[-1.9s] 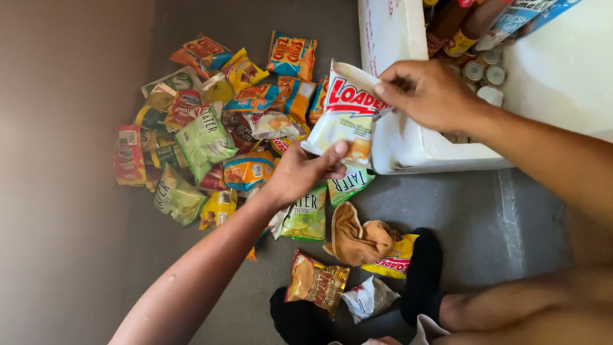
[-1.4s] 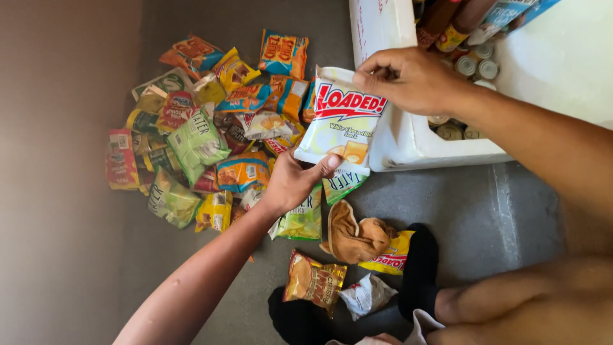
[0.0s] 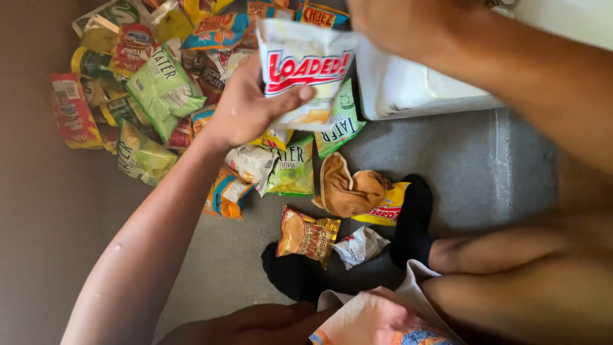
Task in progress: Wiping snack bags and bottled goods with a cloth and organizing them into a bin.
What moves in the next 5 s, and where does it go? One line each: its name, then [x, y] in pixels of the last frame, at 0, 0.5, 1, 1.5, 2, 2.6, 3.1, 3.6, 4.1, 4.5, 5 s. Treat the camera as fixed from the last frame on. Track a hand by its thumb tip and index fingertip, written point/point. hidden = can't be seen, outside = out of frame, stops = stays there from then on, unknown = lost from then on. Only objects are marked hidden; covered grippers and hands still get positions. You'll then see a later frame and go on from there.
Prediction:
white Loaded snack bag: [305, 75] [274, 57] [278, 36] [315, 54] [313, 46] [297, 26] [329, 53] [324, 61] [327, 101] [317, 70] [317, 15]
orange-brown cloth: [349, 189] [342, 185] [308, 138] outside outside [340, 13] [375, 59] [377, 66] [383, 30] [394, 38] [377, 44]
left hand: [305, 89]/[300, 66] [277, 57]/[272, 45] [266, 22]/[265, 15] [298, 38]/[305, 19] [294, 30]/[307, 25] [281, 20]/[294, 2] [289, 28]/[312, 27] [299, 20]/[300, 26] [320, 29]/[374, 38] [302, 18]/[362, 27] [288, 14]/[351, 27]
right hand: [334, 12]/[338, 15] [365, 202]/[348, 183] [354, 137]/[343, 121] [326, 13]/outside outside [335, 30]/[360, 5] [401, 11]/outside [391, 32]/outside [365, 29]/[389, 12] [348, 63]/[377, 34] [324, 78]/[347, 46]

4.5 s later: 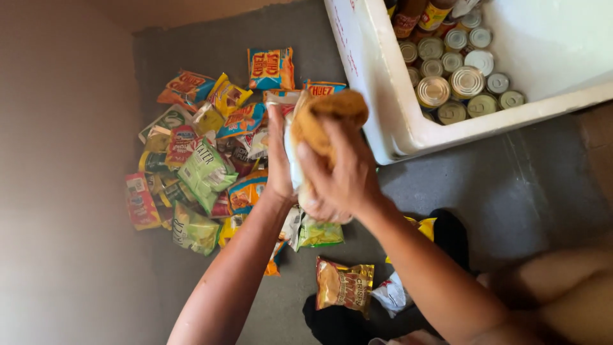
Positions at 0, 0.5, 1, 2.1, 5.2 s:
white Loaded snack bag: [292, 144] [283, 106] [277, 129] [297, 126] [392, 58]
orange-brown cloth: [326, 123] [312, 131] [311, 143] [345, 112] [353, 274]
left hand: [272, 111]/[318, 105] [261, 111]/[310, 107] [246, 105]/[286, 92] [287, 118]/[282, 108] [372, 43]/[376, 12]
right hand: [310, 137]/[328, 110] [293, 153]/[305, 126] [296, 155]/[315, 129] [323, 146]/[338, 116] [401, 41]/[402, 32]

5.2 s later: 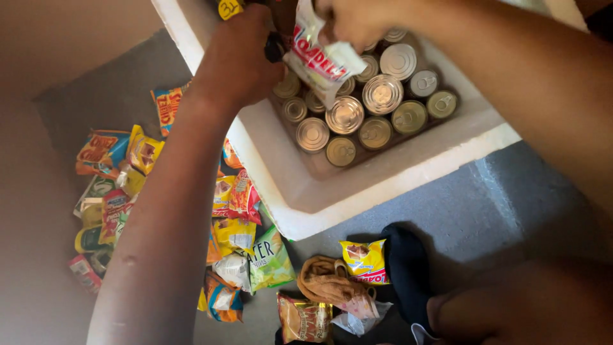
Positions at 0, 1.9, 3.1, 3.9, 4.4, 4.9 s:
white Loaded snack bag: [321, 59] [265, 140] hidden hidden hidden hidden
yellow Loaded snack bag: [365, 262] [365, 262] [385, 265] [159, 256] [174, 246] [190, 221]
left hand: [279, 66]/[269, 29] [214, 171]/[193, 203] [244, 267]/[239, 258] [141, 251]/[139, 228] [118, 212]/[137, 211] [146, 198]/[163, 196]
right hand: [323, 40]/[324, 23] [300, 127]/[298, 119] [383, 266]/[373, 249] [180, 218]/[190, 219] [199, 235]/[208, 227] [282, 255]/[288, 244]

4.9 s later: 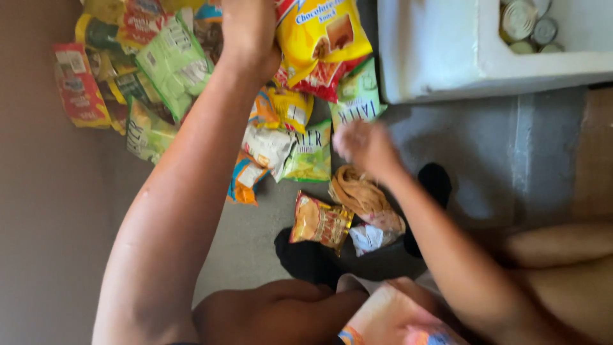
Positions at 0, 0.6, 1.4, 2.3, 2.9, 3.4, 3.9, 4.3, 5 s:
orange-brown cloth: [364, 198] [380, 64] outside outside outside outside outside outside outside
yellow Loaded snack bag: [321, 36] outside outside outside outside outside outside outside outside
right hand: [341, 145]/[348, 140] [385, 73]/[406, 25] outside outside outside outside [362, 7]/outside outside [377, 8]/outside

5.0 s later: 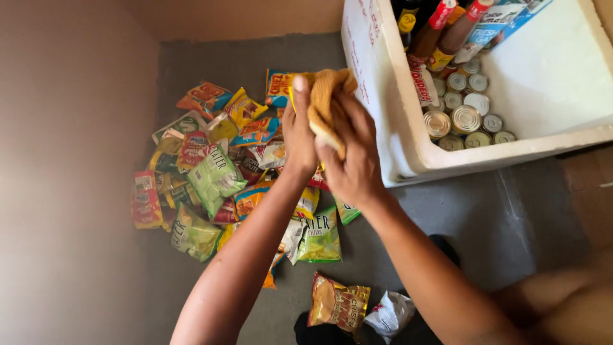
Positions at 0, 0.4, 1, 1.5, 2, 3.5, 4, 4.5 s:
orange-brown cloth: [328, 105] [348, 144] [341, 152] [331, 107] [380, 243] [349, 245] stops
yellow Loaded snack bag: [299, 94] [319, 109] [323, 119] [318, 134] [325, 117] [448, 75] outside [444, 44]
left hand: [293, 88]/[319, 85] [263, 85]/[321, 71] [311, 87]/[277, 68] [298, 92]/[322, 83] [287, 91]/[313, 69] [378, 54]/[371, 64] [449, 3]/[437, 0] [389, 55]/[374, 35]
right hand: [321, 136]/[332, 100] [351, 109]/[343, 87] [341, 128]/[335, 113] [327, 133]/[327, 102] [353, 214]/[358, 211] [435, 105]/[463, 45] unknown

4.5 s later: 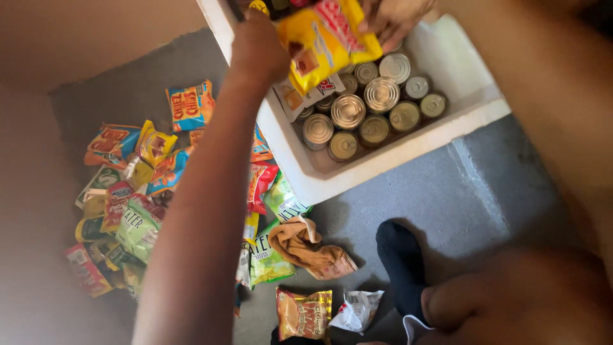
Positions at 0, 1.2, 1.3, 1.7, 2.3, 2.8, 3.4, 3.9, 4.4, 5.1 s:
orange-brown cloth: [310, 248] [310, 248] [310, 248] [310, 248] [310, 248] [310, 248] [310, 248] [298, 243] [208, 222] [162, 209]
yellow Loaded snack bag: [326, 43] [323, 75] [320, 78] stops
green Tater Thins bag: [285, 199] [285, 199] [285, 199] [285, 199] [289, 195] [276, 202] [199, 200] [195, 188] [180, 184] [151, 166]
left hand: [291, 41]/[267, 21] [304, 62]/[306, 49] [301, 58]/[311, 41] [222, 170]/[216, 172] [213, 226]/[211, 225] [206, 224]/[204, 218] [183, 198]/[183, 182] [164, 181]/[172, 161] [156, 196]/[179, 166] [142, 187]/[164, 158]
right hand: [360, 37]/[365, 35] [339, 64]/[349, 69] [342, 59]/[358, 51] [265, 112]/[279, 106] [300, 196]/[300, 184] [277, 203]/[278, 176] [265, 222]/[267, 213] [303, 212]/[297, 206] [183, 174]/[180, 140] [166, 207]/[158, 167]

